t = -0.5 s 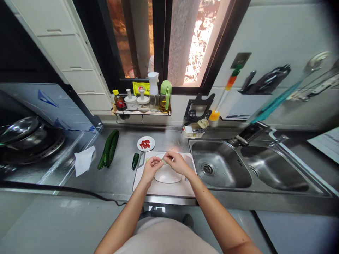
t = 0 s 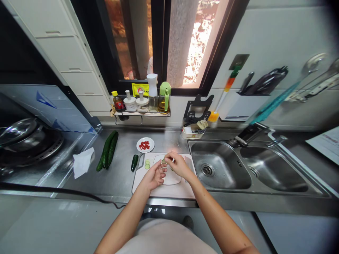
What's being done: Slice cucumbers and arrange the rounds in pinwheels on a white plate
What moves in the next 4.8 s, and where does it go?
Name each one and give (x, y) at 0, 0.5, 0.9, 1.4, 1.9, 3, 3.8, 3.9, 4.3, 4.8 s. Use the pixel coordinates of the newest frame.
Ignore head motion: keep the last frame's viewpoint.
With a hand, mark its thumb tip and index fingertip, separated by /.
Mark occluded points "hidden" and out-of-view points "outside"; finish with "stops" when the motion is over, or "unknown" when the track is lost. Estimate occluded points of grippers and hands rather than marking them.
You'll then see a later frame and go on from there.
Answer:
thin cucumber slice: (163, 162) (163, 160) (164, 159) (164, 156) (164, 158) (167, 172) (166, 174) stops
left hand: (162, 160)/(166, 165) (164, 162)/(163, 161) (165, 161)/(162, 159) (165, 160)/(162, 156) (166, 160)/(163, 156) (168, 172)/(165, 169) (163, 174)/(164, 172) stops
right hand: (166, 159)/(165, 161) (166, 161)/(165, 163) (166, 162)/(165, 163) (166, 160)/(166, 164) (167, 161)/(168, 165) (170, 175)/(170, 173) (170, 177)/(168, 177) (170, 178)/(168, 178) stops

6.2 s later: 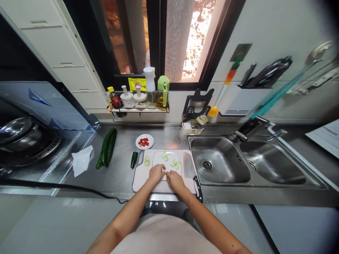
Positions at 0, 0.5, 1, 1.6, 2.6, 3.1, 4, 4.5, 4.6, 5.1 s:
thin cucumber slice: (147, 163) (147, 163) (147, 163) (145, 162) (153, 160) (163, 158) (165, 155) stops
left hand: (164, 172)/(165, 169) (164, 171)/(165, 168) (163, 169)/(164, 167) (147, 163)/(144, 161) (154, 159)/(151, 158) (164, 160)/(161, 157) (165, 158)/(163, 153) stops
right hand: (168, 176)/(167, 176) (168, 176)/(166, 175) (167, 173)/(167, 173) (175, 171)/(172, 170) (171, 168)/(169, 167) (164, 158)/(163, 157) (167, 158)/(167, 160) (167, 158)/(167, 160) (167, 158)/(167, 160) (168, 157)/(166, 158)

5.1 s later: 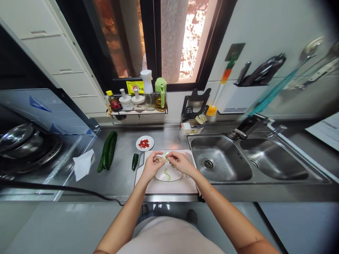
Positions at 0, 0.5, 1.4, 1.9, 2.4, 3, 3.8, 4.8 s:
thin cucumber slice: (165, 157) (166, 171) (167, 173) stops
left hand: (166, 161)/(163, 154) (164, 172)/(165, 167) (166, 176)/(165, 173) stops
right hand: (168, 158)/(166, 159) (170, 169)/(167, 169) (171, 171)/(169, 172) (171, 171)/(169, 172) (171, 172)/(170, 171) (171, 173)/(170, 173) (169, 177)/(169, 177) (172, 173)/(171, 173)

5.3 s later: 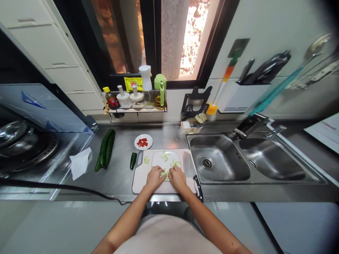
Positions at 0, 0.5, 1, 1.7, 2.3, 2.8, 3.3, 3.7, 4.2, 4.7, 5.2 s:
thin cucumber slice: (146, 161) (146, 161) (146, 161) (146, 160) (150, 161) (158, 159) stops
left hand: (166, 174)/(165, 171) (165, 172)/(162, 170) (161, 169)/(160, 168) (146, 161)/(144, 160) (149, 159)/(149, 158) (160, 160)/(159, 157) (159, 157)/(159, 159) (161, 158)/(159, 155) stops
right hand: (170, 172)/(170, 172) (170, 171)/(170, 170) (170, 171)/(170, 170) (172, 170)/(170, 168) (172, 166)/(170, 166) (162, 160)/(160, 160) (164, 157)/(163, 159) (164, 159)/(162, 161) (163, 160)/(162, 162) (162, 160)/(162, 162) (161, 161)/(161, 163)

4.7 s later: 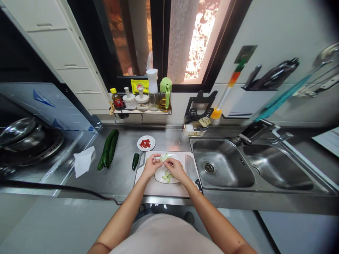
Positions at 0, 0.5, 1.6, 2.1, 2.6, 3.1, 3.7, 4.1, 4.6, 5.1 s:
thin cucumber slice: (163, 160) (162, 161) (159, 165) stops
left hand: (164, 162)/(161, 155) (163, 163)/(160, 156) (157, 167)/(159, 161) (158, 165)/(158, 162) (157, 165)/(158, 162) (158, 165)/(158, 162) (157, 165)/(158, 161) (158, 165)/(158, 161) (146, 160)/(146, 158) (147, 161)/(145, 158)
right hand: (165, 163)/(164, 164) (163, 163)/(163, 165) (161, 167)/(160, 167) (161, 170)/(160, 169) (161, 170)/(160, 169) (162, 170)/(161, 169) (161, 170)/(160, 169) (161, 170)/(160, 169) (168, 168)/(167, 166) (179, 172)/(177, 172)

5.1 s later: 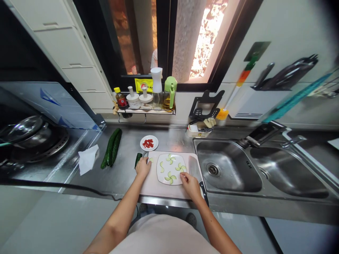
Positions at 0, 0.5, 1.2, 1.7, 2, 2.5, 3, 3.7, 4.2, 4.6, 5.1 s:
thin cucumber slice: (151, 160) (151, 159) (166, 157) (169, 157) (170, 158) (171, 161) (169, 158) (163, 161) (161, 166) stops
left hand: (150, 161)/(148, 158) (150, 161)/(150, 159) (165, 158)/(164, 154) (171, 161)/(168, 154) (165, 155)/(167, 157) (170, 160)/(170, 155) (170, 161)/(168, 154) (163, 164)/(162, 160) (160, 166)/(160, 164) stops
right hand: (182, 174)/(180, 174) (181, 175)/(179, 176) (175, 156)/(173, 156) (171, 157)/(170, 160) (173, 155)/(172, 158) (172, 158)/(172, 162) (171, 159)/(171, 161) (166, 161)/(165, 162) (163, 165)/(162, 165) stops

